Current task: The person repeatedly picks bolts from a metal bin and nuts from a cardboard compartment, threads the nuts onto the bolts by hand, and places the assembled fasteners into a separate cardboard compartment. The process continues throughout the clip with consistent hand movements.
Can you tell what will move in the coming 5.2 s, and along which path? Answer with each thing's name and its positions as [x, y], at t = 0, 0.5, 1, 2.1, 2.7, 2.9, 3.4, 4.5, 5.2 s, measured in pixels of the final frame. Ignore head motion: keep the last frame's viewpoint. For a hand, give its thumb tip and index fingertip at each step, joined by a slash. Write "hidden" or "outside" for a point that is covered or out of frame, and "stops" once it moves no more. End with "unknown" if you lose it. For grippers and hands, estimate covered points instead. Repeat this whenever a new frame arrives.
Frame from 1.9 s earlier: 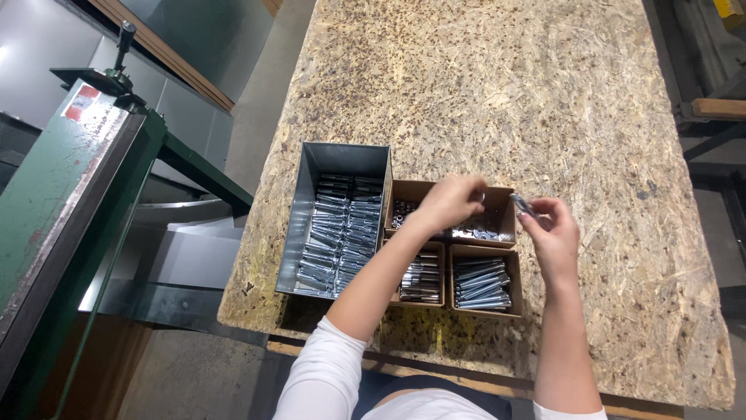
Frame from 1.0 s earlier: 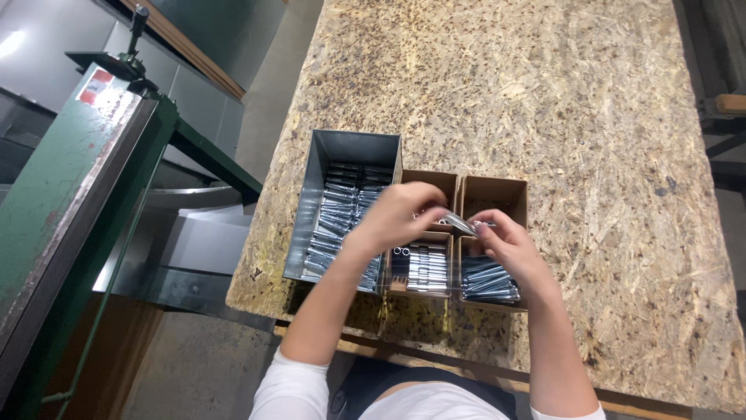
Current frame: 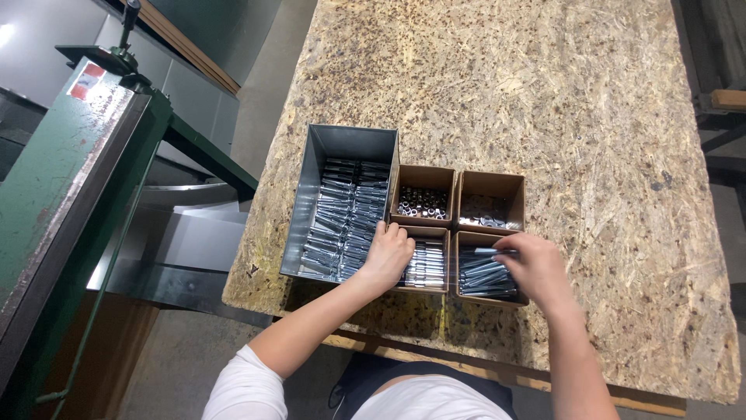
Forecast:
silver steel bolt: hidden hidden hidden [405, 234] [433, 223] [448, 215] [445, 215] [469, 195] [493, 188]
shiny metal sleeve: hidden hidden hidden hidden hidden hidden [445, 215] [469, 195] [493, 188]
small hex nut: hidden hidden hidden hidden [426, 221] [439, 211] [433, 210] [459, 181] hidden
flat metal washer: hidden hidden hidden hidden hidden hidden [437, 212] [460, 188] [487, 182]
left hand: [400, 251]/[404, 246] [362, 201]/[357, 203] [343, 255]/[336, 244] [393, 228]/[404, 224] [423, 214]/[414, 237] [408, 197]/[417, 231] [427, 212]/[435, 202] [459, 174]/[460, 176] [425, 194]/[426, 195]
right hand: [498, 263]/[495, 251] [499, 266]/[492, 256] [489, 250]/[483, 246] [402, 247]/[397, 217] [433, 232]/[430, 224] [449, 219]/[444, 209] [443, 220]/[436, 212] [460, 202]/[468, 194] [496, 188]/[493, 186]

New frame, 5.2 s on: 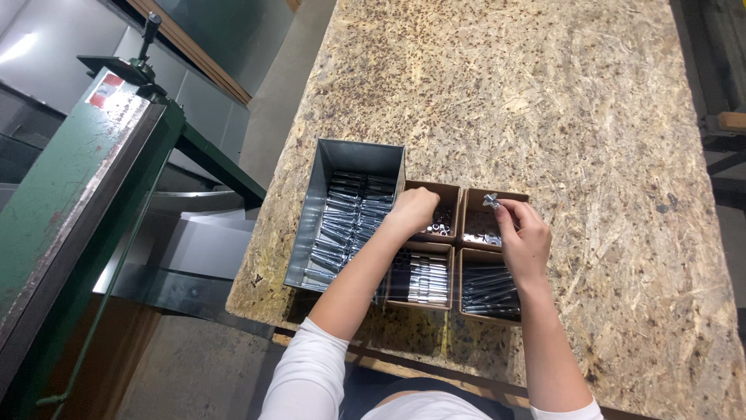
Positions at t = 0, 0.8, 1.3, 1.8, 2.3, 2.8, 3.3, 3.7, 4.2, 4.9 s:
silver steel bolt: [497, 207] [526, 214] [526, 226] [501, 234] [515, 240] hidden hidden hidden hidden hidden
shiny metal sleeve: [497, 207] [521, 211] [520, 226] [414, 233] hidden hidden hidden hidden hidden hidden
left hand: [429, 209]/[430, 210] [496, 203]/[497, 189] [506, 219]/[517, 205] [410, 235]/[408, 230] [405, 268]/[408, 261] [404, 264]/[409, 263] [405, 266]/[417, 252] [392, 273]/[404, 220] [347, 218]/[345, 203] [333, 277]/[330, 274]
right hand: [499, 207]/[496, 204] [526, 215]/[528, 211] [533, 224]/[532, 223] [509, 230]/[500, 238] [519, 254]/[521, 240] [498, 269]/[491, 265] [516, 273]/[517, 267] [512, 265]/[512, 261] [513, 269]/[511, 266] [473, 276]/[472, 273]

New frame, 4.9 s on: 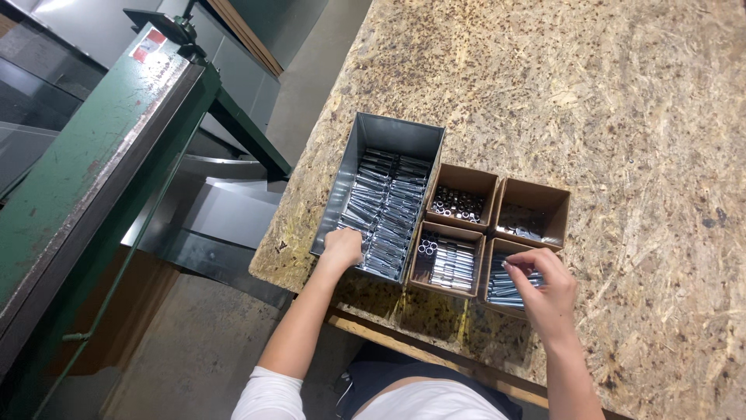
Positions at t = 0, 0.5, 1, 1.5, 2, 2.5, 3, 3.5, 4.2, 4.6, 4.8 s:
silver steel bolt: hidden hidden [430, 238] [467, 231] [478, 226] [489, 217] [502, 200] [499, 197] [509, 201] [519, 203] [530, 203]
shiny metal sleeve: hidden hidden [430, 238] [467, 231] [478, 226] [489, 217] [502, 200] [499, 197] [509, 201] [519, 203] [530, 203]
small hex nut: hidden hidden hidden [458, 228] [465, 218] [475, 210] [491, 193] [488, 189] [502, 181] hidden hidden
flat metal washer: hidden hidden hidden hidden [470, 220] [478, 213] [493, 196] [490, 193] [500, 192] [509, 193] [518, 192]
left hand: [356, 252]/[354, 249] [359, 252]/[354, 248] [427, 242]/[435, 231] [460, 215]/[443, 240] [455, 212]/[461, 209] [477, 192]/[460, 219] [489, 181]/[476, 203] [486, 180]/[477, 201] [502, 176]/[499, 179] [480, 168]/[466, 181] [470, 202]/[472, 200]
right hand: [507, 265]/[507, 261] [494, 265]/[495, 259] [432, 256]/[429, 224] [468, 235]/[462, 226] [484, 232]/[476, 224] [487, 223]/[490, 213] [502, 203]/[508, 195] [504, 200]/[506, 194] [505, 206]/[513, 199] [513, 212]/[519, 204] [525, 209]/[532, 200]

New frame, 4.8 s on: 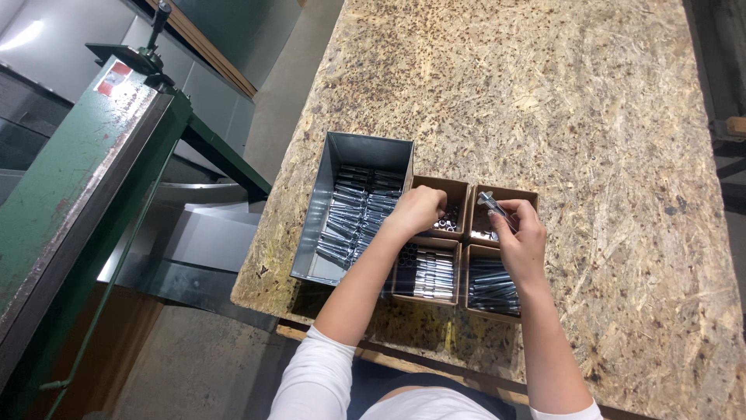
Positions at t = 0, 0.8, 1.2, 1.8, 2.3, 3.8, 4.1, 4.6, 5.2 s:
silver steel bolt: [497, 209] [523, 213] [561, 218] [483, 233] [519, 240] hidden hidden hidden hidden
shiny metal sleeve: [497, 209] [519, 210] [558, 213] [474, 227] hidden hidden hidden hidden hidden
flat metal washer: [485, 198] [499, 192] hidden hidden hidden hidden hidden hidden hidden
left hand: [443, 211]/[444, 209] [504, 202]/[507, 182] [522, 227]/[525, 224] [480, 234]/[481, 223] [406, 278]/[406, 263] [398, 271]/[430, 223] [382, 229]/[364, 189] [341, 260]/[345, 257] [337, 264]/[335, 260]
right hand: [493, 215]/[499, 206] [521, 225]/[523, 214] [556, 225]/[561, 217] [486, 233]/[476, 223] [531, 246]/[521, 241] [518, 264]/[519, 255] [516, 262]/[515, 255] [494, 264]/[491, 258] [466, 266]/[463, 261]

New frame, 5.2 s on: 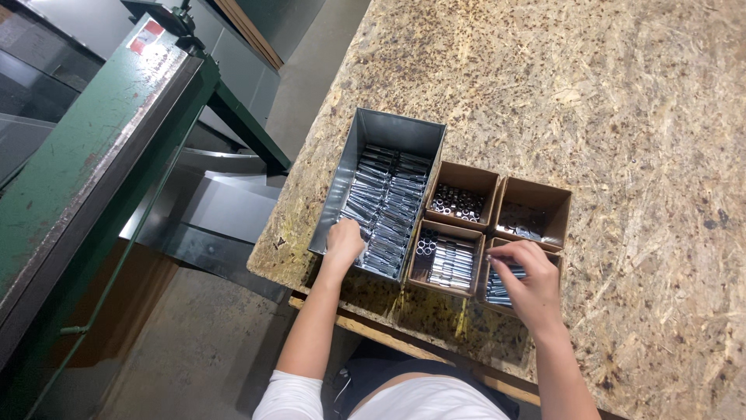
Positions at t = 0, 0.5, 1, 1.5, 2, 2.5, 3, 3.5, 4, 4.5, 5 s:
silver steel bolt: hidden [398, 225] [453, 224] [459, 230] [477, 228] [465, 226] [471, 218] [513, 215] [512, 209] [571, 216] [537, 219]
shiny metal sleeve: hidden hidden [453, 224] [459, 230] [477, 228] [465, 226] [471, 218] [513, 215] [511, 208] [567, 211] [533, 215]
small hex nut: hidden hidden hidden [451, 222] [463, 219] [455, 220] [452, 199] hidden hidden hidden hidden
flat metal washer: hidden hidden hidden hidden [468, 222] [459, 222] [458, 209] [507, 202] [504, 197] hidden hidden
left hand: [355, 244]/[353, 239] [398, 232]/[404, 224] [449, 214]/[450, 212] [452, 195]/[441, 236] [455, 210]/[459, 216] [451, 220]/[460, 209] [458, 188]/[440, 219] [471, 202]/[473, 202] [502, 201]/[515, 189] [522, 217]/[528, 212] [526, 206]/[540, 194]
right hand: [492, 258]/[490, 253] [418, 251]/[421, 215] [460, 226]/[446, 225] [461, 233]/[459, 224] [480, 235]/[476, 226] [471, 232]/[463, 223] [466, 220]/[466, 207] [507, 217]/[511, 205] [504, 212]/[508, 198] [566, 220]/[570, 211] [539, 227]/[535, 218]

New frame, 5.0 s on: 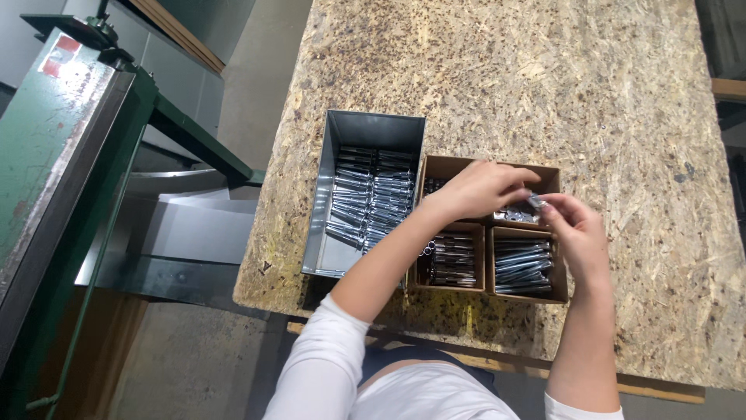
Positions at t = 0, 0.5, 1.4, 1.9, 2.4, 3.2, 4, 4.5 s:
silver steel bolt: [540, 205] [535, 227] [524, 271] hidden hidden hidden hidden hidden
shiny metal sleeve: [535, 202] [434, 228] hidden hidden hidden hidden hidden hidden
left hand: [529, 195]/[539, 180] [434, 229]/[431, 228] [423, 265]/[430, 248] [417, 266]/[435, 251] [360, 213]/[357, 214] [342, 222]/[342, 222] [348, 239]/[355, 233] [345, 239]/[348, 235]
right hand: [543, 213]/[537, 205] [549, 231]/[536, 237] [527, 280]/[525, 266] [538, 270]/[534, 253] [479, 268]/[471, 260] [421, 284]/[431, 265] [427, 261]/[435, 251] [426, 260]/[434, 251]

